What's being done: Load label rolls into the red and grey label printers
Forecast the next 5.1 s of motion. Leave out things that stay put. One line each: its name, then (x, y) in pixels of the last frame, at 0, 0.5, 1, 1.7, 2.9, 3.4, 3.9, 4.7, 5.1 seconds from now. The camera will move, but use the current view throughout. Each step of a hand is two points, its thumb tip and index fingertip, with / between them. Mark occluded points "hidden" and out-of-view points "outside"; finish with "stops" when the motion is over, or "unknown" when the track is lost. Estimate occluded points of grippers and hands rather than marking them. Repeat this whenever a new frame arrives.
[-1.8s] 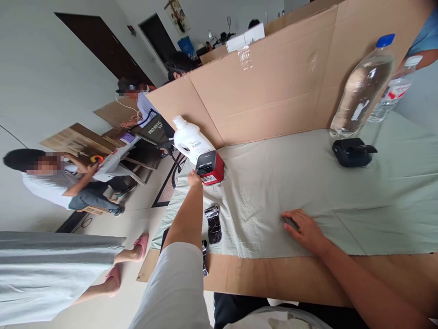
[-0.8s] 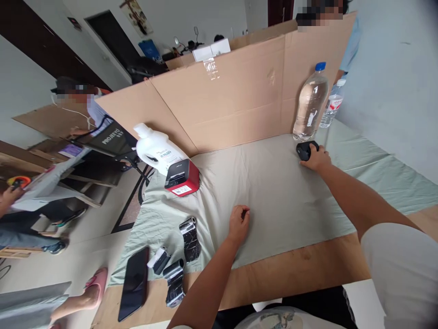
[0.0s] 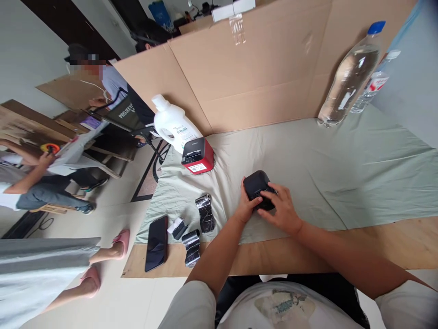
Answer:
dark grey label printer: (259, 189) (268, 192) (268, 193) (275, 201) stops
black label roll: (192, 248) (192, 248) (192, 248) (192, 248) (192, 248) (192, 248) (192, 248) (230, 247) (277, 200)
black label roll: hidden hidden hidden (275, 202) (274, 198) (234, 217) (211, 233) (216, 235) (216, 235)
left hand: (260, 197)/(246, 177) (259, 195)/(254, 178) (258, 193)/(254, 179) (261, 199)/(262, 186) (270, 200)/(271, 193) (233, 214)/(235, 205) (208, 225)/(210, 215) (232, 239)/(241, 229) (272, 201)/(278, 192)
right hand: (261, 206)/(262, 190) (268, 193)/(274, 176) (270, 197)/(273, 174) (284, 177)/(287, 189) (282, 177)/(280, 183) stops

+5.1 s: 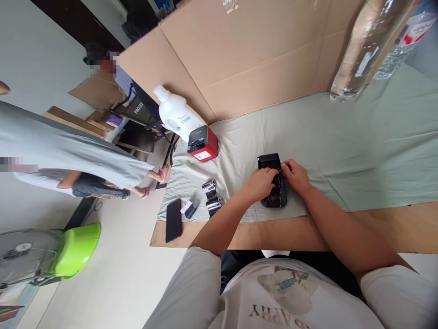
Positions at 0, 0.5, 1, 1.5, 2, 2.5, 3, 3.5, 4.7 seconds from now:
dark grey label printer: (274, 185) (274, 184) (273, 188) (272, 189) (269, 195) (259, 181) (313, 124) (354, 115) (354, 115)
red label printer: (203, 144) (203, 144) (203, 144) (203, 144) (203, 144) (203, 144) (203, 144) (203, 144) (238, 153)
black label roll: (275, 183) (275, 186) (275, 195) (274, 201) (274, 201) hidden hidden hidden hidden
left hand: (272, 184)/(278, 175) (274, 181)/(276, 179) (273, 191)/(257, 175) (272, 194)/(258, 176) (262, 189)/(257, 174) (248, 177)/(246, 175) (262, 187)/(258, 185) (272, 201)/(273, 196) (239, 156)/(222, 142)
right hand: (281, 163)/(280, 167) (281, 162)/(280, 165) (285, 161)/(277, 167) (272, 180)/(278, 176) (267, 190)/(269, 176) (260, 196)/(268, 169) (306, 136)/(329, 121) (342, 140)/(372, 127) (301, 160)/(301, 149)

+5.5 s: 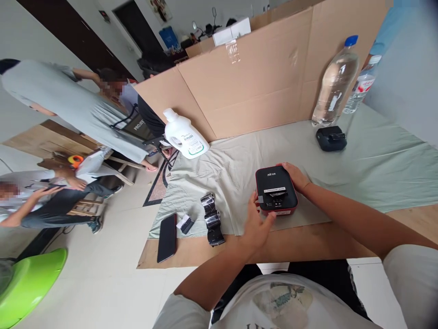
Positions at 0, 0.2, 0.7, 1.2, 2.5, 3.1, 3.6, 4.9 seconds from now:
black label roll: (208, 203) (208, 203) (208, 203) (208, 203) hidden (208, 199) (216, 196) (275, 186)
black label roll: hidden hidden hidden (273, 188) (212, 208) (200, 211) stops
left hand: (272, 211)/(255, 192) (259, 198)/(251, 188) (262, 199)/(258, 172) (261, 198)/(259, 173) (211, 204)/(213, 195) (204, 204)/(207, 193) (213, 200)/(222, 190) (276, 187)/(277, 183)
right hand: (284, 162)/(279, 167) (286, 187)/(280, 180) (280, 212)/(280, 203) (287, 216)/(286, 191) (297, 189)/(292, 181) (297, 189)/(292, 181) (297, 188)/(293, 182) (286, 214)/(285, 192)

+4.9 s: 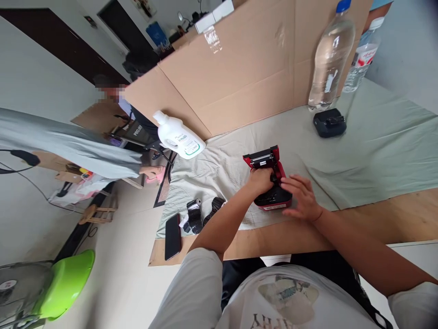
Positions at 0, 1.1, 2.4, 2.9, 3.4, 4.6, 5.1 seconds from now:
dark grey label printer: (329, 123) (329, 123) (329, 123) (329, 123) (329, 123) (253, 178) (256, 187)
red label printer: (270, 184) (271, 184) (261, 184) (201, 159) (198, 158) stops
black label roll: (271, 180) (271, 195) (271, 195) hidden hidden hidden hidden
left hand: (272, 181)/(273, 177) (258, 199)/(261, 184) (237, 189)/(242, 179) (185, 157)/(191, 155) (195, 158)/(192, 156) (243, 189)/(252, 178) (257, 194)/(250, 178)
right hand: (281, 209)/(279, 187) (273, 206)/(280, 181) (282, 193)/(275, 184) (279, 195)/(275, 189) (277, 195)/(273, 194) (256, 195)/(258, 172) (258, 186)/(263, 169)

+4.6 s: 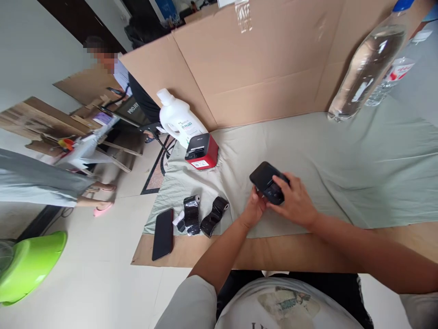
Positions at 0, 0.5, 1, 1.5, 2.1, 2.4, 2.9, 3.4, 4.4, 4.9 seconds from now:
dark grey label printer: (268, 183) (268, 193) (272, 193) (274, 197) (279, 201) stops
black label roll: hidden hidden (277, 205) (277, 205) (277, 205) (277, 205) (279, 203) (280, 201) (257, 218) (204, 238)
left hand: (257, 194)/(263, 181) (270, 201)/(261, 182) (261, 191)/(264, 189) (263, 194)/(263, 192) (269, 197)/(270, 197) (265, 200)/(269, 201) (274, 195)/(279, 192) (276, 197)/(279, 192) (253, 215)/(258, 203) (194, 225)/(195, 218)
right hand: (268, 202)/(274, 177) (272, 193)/(277, 173) (276, 191)/(277, 176) (280, 199)/(275, 173) (293, 176)/(289, 185) (286, 177)/(284, 183) (287, 177)/(279, 173) (286, 178)/(281, 173) stops

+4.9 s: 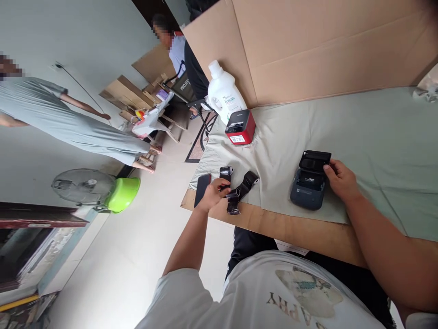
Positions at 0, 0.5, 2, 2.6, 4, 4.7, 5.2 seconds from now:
small black and white label roll: (214, 183) (212, 180) (314, 181) (313, 179) hidden hidden hidden
left hand: (226, 189)/(227, 184) (214, 179)/(212, 174) (310, 190)/(312, 183) (303, 180)/(310, 176) (310, 200)/(306, 184) (302, 193)/(305, 181) (276, 176)/(284, 173)
right hand: (324, 164)/(321, 160) (323, 164)/(320, 160) (323, 165)/(319, 160) (322, 165)/(319, 161) (310, 179)/(307, 169) (309, 179)/(305, 169) (294, 194)/(305, 172)

